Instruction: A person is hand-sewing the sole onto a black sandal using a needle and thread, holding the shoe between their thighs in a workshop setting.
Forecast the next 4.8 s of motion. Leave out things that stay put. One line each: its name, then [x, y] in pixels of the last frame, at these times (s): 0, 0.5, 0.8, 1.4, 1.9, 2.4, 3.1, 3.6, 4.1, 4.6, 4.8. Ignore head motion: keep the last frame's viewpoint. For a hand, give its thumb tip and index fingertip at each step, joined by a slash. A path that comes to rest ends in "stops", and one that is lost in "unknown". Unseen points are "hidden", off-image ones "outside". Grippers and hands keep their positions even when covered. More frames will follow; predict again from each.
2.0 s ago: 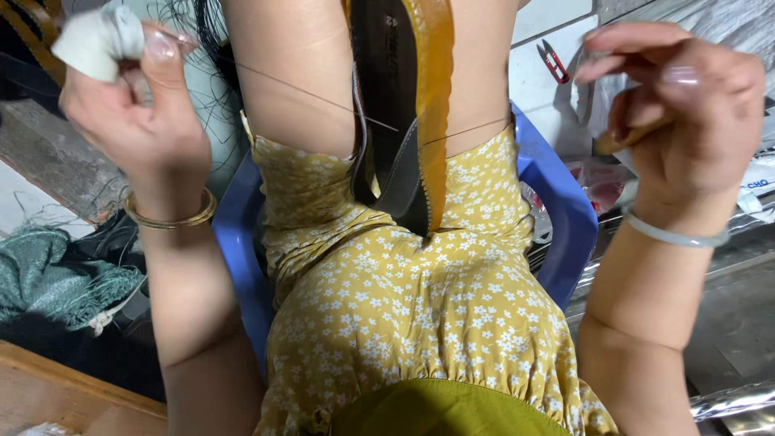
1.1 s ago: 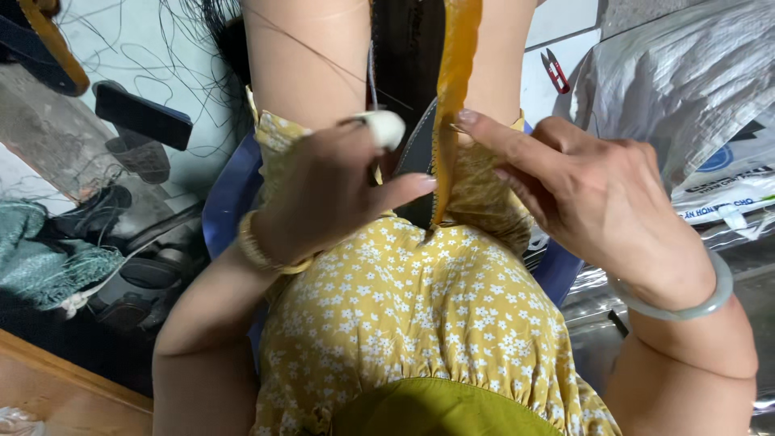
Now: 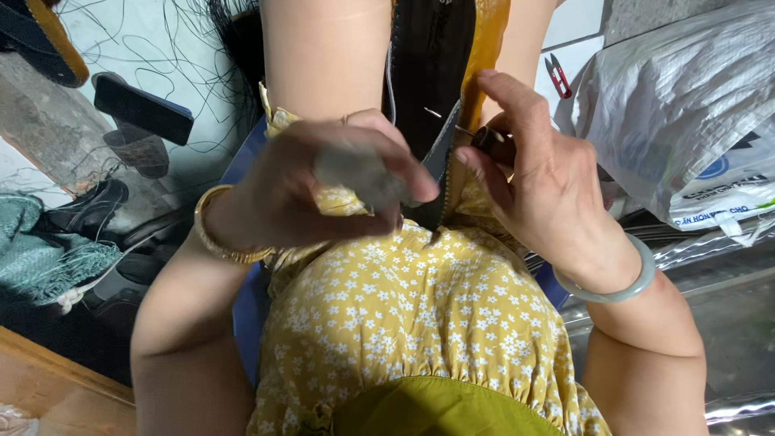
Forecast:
black sandal with amber sole: [442, 103] [439, 104] [442, 104] [438, 98] [438, 107] [437, 103] [440, 99] [441, 101] [439, 92] [435, 91] [444, 82]
wooden-handled stitching awl: [487, 138] [636, 180] [581, 186] [492, 195] [529, 164] [542, 179] [512, 150] [512, 154] [516, 148] [513, 143] [510, 135]
black sewing thread: [406, 127] [504, 133] [485, 141] [476, 125] [308, 67] [407, 109] [302, 96] [302, 96] [302, 96] [320, 93] [323, 127]
left hand: [409, 202]/[415, 185] [427, 128]/[421, 127] [382, 104]/[382, 102] [402, 110]/[401, 98] [399, 152]/[411, 114] [371, 1]/[341, 49] [448, 173]/[390, 170] [453, 172]/[399, 171] [443, 155]/[442, 183] [439, 167]/[401, 142] [432, 226]/[440, 178]
right hand: [471, 150]/[494, 84] [583, 186]/[582, 119] [554, 233]/[542, 218] [495, 189]/[494, 167] [493, 152]/[509, 115] [586, 133]/[577, 166] [522, 168]/[488, 119] [524, 171]/[491, 123] [518, 163]/[487, 121] [490, 156]/[495, 131] [502, 148]/[505, 118]

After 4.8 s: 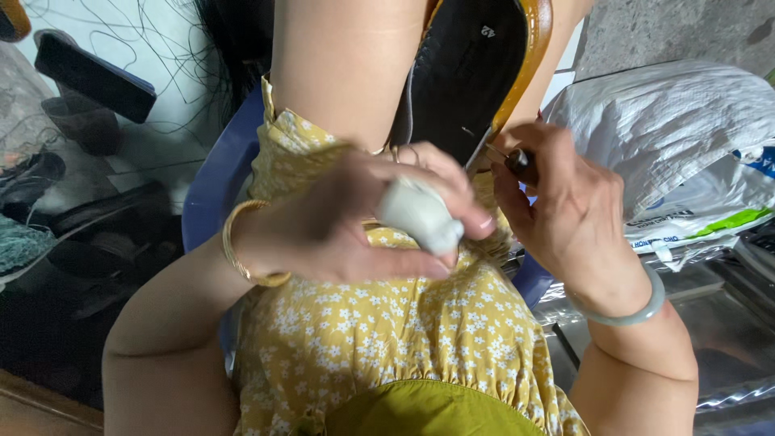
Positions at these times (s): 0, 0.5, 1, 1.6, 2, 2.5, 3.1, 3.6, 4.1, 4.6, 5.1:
black sandal with amber sole: [463, 103] [468, 123] [464, 124] [468, 121] [456, 120] [486, 140] [485, 142] [486, 139] [486, 140] [484, 141] [487, 134]
wooden-handled stitching awl: [518, 161] [583, 185] [663, 216] [569, 206] [521, 201] [633, 190] [563, 198] [573, 194] [578, 192] [566, 194] [544, 189]
black sewing thread: [394, 148] [513, 156] [533, 155] [525, 140] [521, 132] [519, 151] [517, 168] stops
left hand: [458, 247]/[471, 201] [442, 157]/[444, 131] [457, 149]/[451, 123] [451, 156]/[455, 134] [432, 185]/[436, 164] [502, 230]/[514, 187] [486, 225]/[500, 193] [481, 231]/[496, 198] [483, 230]/[495, 197] [483, 225]/[496, 194] [472, 207]/[494, 184]
right hand: [507, 172]/[517, 145] [578, 199]/[558, 136] [620, 213]/[603, 219] [572, 138]/[586, 151] [495, 192]/[499, 196] [618, 197]/[639, 158] [557, 213]/[543, 180] [558, 205]/[542, 174] [567, 203]/[545, 177] [558, 203]/[536, 178] [544, 208]/[539, 181]

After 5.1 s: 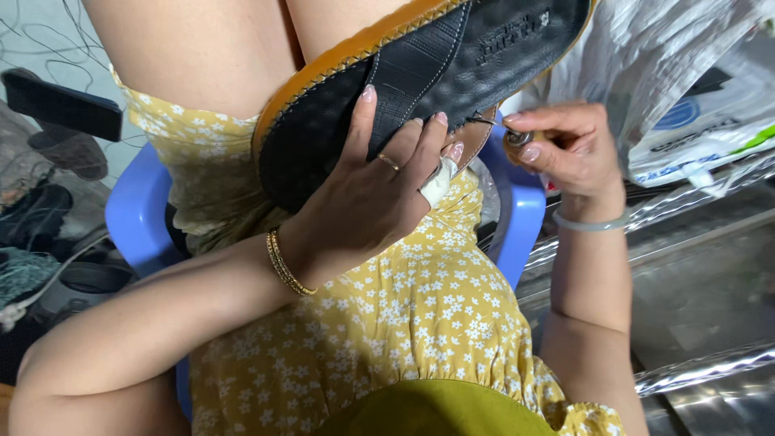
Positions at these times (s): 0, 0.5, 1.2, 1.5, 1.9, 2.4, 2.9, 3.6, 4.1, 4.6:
black sandal with amber sole: [418, 87] [411, 97] [417, 95] [434, 67] [353, 75] [392, 110] [417, 103] [422, 106] [422, 106] [398, 56]
wooden-handled stitching awl: [518, 138] [573, 199] [586, 140] [553, 129] [498, 111] [511, 96] [521, 159] [480, 179] [636, 73] [653, 74]
black sewing thread: [482, 119] [516, 163] [519, 130] [483, 112] [424, 83] outside [271, 64] [417, 151] [299, 84] [367, 100]
left hand: [421, 174]/[442, 143] [426, 185]/[439, 158] [423, 189]/[433, 171] [417, 158]/[412, 169] [388, 145]/[368, 152] [462, 58]/[447, 8] [400, 142]/[401, 101] [332, 74]/[337, 92] [139, 31]/[168, 14] [413, 109]/[373, 116]
right hand: [521, 159]/[511, 129] [576, 211]/[548, 182] [690, 163]/[677, 124] outside [447, 112]/[458, 94] [462, 92]/[496, 113] [536, 110]/[526, 144] [554, 115]/[529, 151] [595, 34]/[595, 64] unknown

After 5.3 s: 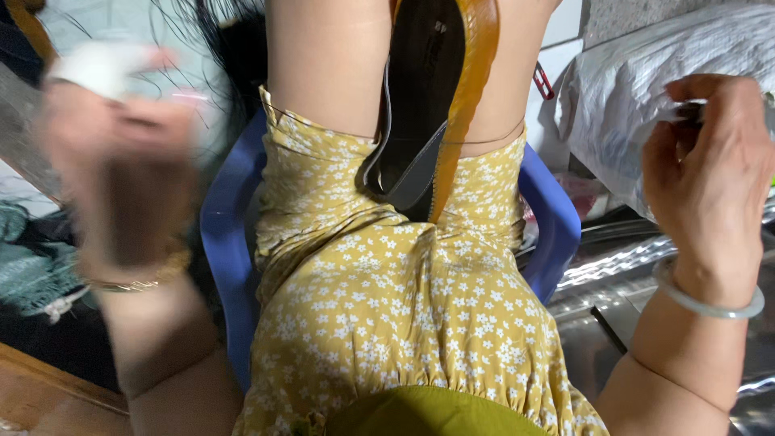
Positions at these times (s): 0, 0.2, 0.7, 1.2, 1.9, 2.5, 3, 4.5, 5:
black sandal with amber sole: [434, 103] [444, 101] [445, 103] [454, 106] [454, 110] [447, 115] [440, 118] [422, 108] [435, 104]
wooden-handled stitching awl: [690, 114] [520, 176] [513, 177] [519, 171] [500, 171] [516, 250] [514, 157] [600, 119] [497, 164]
black sewing thread: [484, 142] [307, 129] [307, 129] [307, 129] [436, 143] [488, 165] [421, 128] [350, 95] [321, 97]
left hand: [197, 117]/[190, 98] [446, 198]/[410, 158] [451, 188]/[403, 189] [441, 187]/[448, 209] [426, 150]/[439, 127] [428, 142]/[415, 139] [402, 123]/[371, 123] [203, 12]/[199, 32] [445, 174]/[392, 177]
right hand: [655, 138]/[664, 107] [519, 201]/[502, 148] [514, 193]/[485, 151] [497, 182]/[488, 159] [503, 177]/[493, 132] [538, 251]/[519, 245] [469, 174]/[475, 163] [549, 135]/[564, 107] [499, 176]/[471, 132]

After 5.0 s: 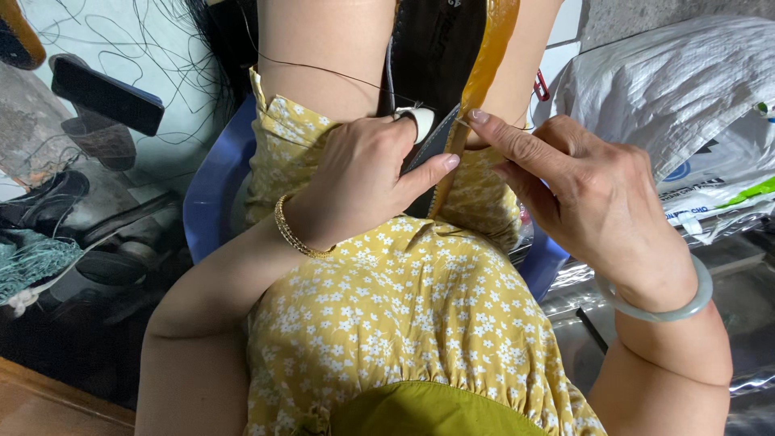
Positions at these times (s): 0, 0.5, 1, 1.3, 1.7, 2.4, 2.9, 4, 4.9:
wooden-handled stitching awl: [509, 155] [496, 128] [496, 138] [516, 147] [514, 234] [583, 167] [578, 168] stops
black sewing thread: [327, 71] [327, 71] [417, 128] [429, 121] [491, 143] [497, 138] [493, 139] [489, 143] [485, 131]
left hand: [453, 164]/[397, 165] [441, 155]/[423, 175] [425, 182]/[423, 186] [413, 129]/[406, 135] [432, 114]/[439, 98] [445, 116]/[430, 104] [413, 94]/[429, 58] [444, 104]/[449, 86] [374, 52]/[368, 34]
right hand: [508, 168]/[485, 121] [482, 140]/[499, 145] [479, 150]/[509, 87] [507, 166]/[512, 104] [522, 244]/[529, 236] [529, 155]/[533, 149] [528, 154]/[529, 148] [537, 146]/[537, 142] [534, 154]/[538, 138]

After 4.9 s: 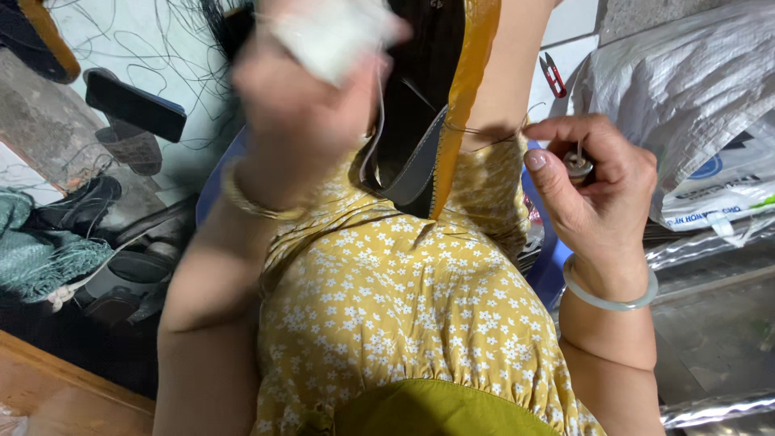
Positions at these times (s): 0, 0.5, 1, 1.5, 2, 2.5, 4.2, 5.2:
wooden-handled stitching awl: [578, 163] [568, 137] [506, 159] [508, 147] [484, 140] [517, 162] [573, 186] [653, 107]
black sewing thread: [482, 131] [408, 91] [356, 65] [356, 65] [427, 113] [462, 128] [405, 77] [344, 66]
left hand: [366, 56]/[359, 38] [348, 38]/[343, 45] [430, 172]/[386, 150] [436, 166]/[416, 175] [401, 186]/[397, 172] [421, 125]/[414, 126] unknown
right hand: [532, 153]/[539, 136] [545, 152]/[559, 115] [506, 166]/[477, 127] [492, 169]/[467, 124] [478, 158]/[479, 115] [513, 171]/[502, 121] [607, 159]/[601, 158] [594, 115]/[616, 84]

